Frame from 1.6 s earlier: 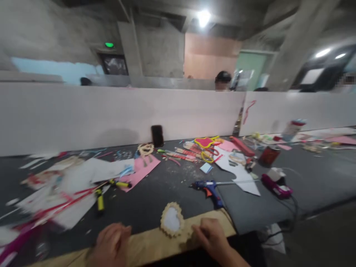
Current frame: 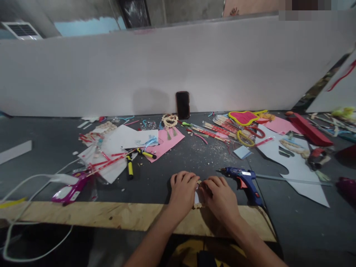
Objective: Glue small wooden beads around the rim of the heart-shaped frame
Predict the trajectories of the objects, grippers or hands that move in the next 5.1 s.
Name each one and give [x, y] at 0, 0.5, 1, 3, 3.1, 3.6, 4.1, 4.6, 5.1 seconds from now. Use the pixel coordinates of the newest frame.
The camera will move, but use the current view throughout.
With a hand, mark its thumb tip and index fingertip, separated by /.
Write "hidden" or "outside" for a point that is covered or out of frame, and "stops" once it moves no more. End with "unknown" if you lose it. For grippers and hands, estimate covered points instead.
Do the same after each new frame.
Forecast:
left hand: [195, 183]/[201, 178] [196, 182]/[202, 181] [193, 183]/[201, 178] [152, 201]/[148, 191] [152, 200]/[148, 190] [155, 197]/[153, 186] [200, 213]/[196, 175] [207, 217]/[193, 177] [207, 216]/[198, 181]
right hand: [204, 185]/[203, 185] [204, 184]/[202, 184] [213, 184]/[210, 179] [272, 198]/[265, 189] [262, 197]/[257, 189] [262, 197]/[258, 190] [216, 201]/[213, 192] [216, 191]/[211, 185] [204, 183]/[200, 182]

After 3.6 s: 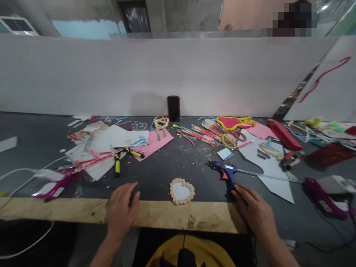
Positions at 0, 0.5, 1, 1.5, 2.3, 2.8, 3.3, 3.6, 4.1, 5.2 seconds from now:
left hand: [138, 193]/[137, 184] [180, 208]/[179, 172] [185, 211]/[177, 175] [186, 211]/[181, 179] [185, 209]/[181, 178] [186, 209]/[182, 179] [182, 207]/[178, 176] [178, 208]/[178, 182] [180, 210]/[177, 180] [175, 193]/[171, 168]
right hand: [236, 193]/[234, 187] [196, 197]/[194, 189] [196, 187]/[193, 182] [186, 181]/[183, 179] [188, 184]/[190, 178] [187, 181]/[185, 180] [187, 182]/[186, 179] [187, 186]/[184, 180] [200, 187]/[196, 178] [207, 186]/[203, 181]

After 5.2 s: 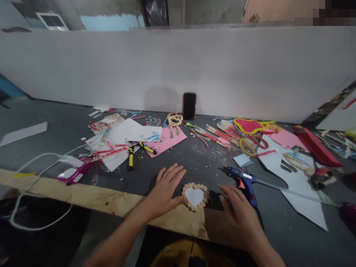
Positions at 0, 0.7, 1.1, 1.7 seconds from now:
black smartphone: [189, 106] [190, 104] [191, 106] [190, 117]
left hand: [188, 198]/[185, 170] [185, 106]/[184, 105] [189, 106]/[187, 105] [181, 112]/[195, 118]
right hand: [224, 195]/[219, 188] [191, 110]/[192, 107] [192, 110]/[193, 107] [199, 126]/[197, 116]

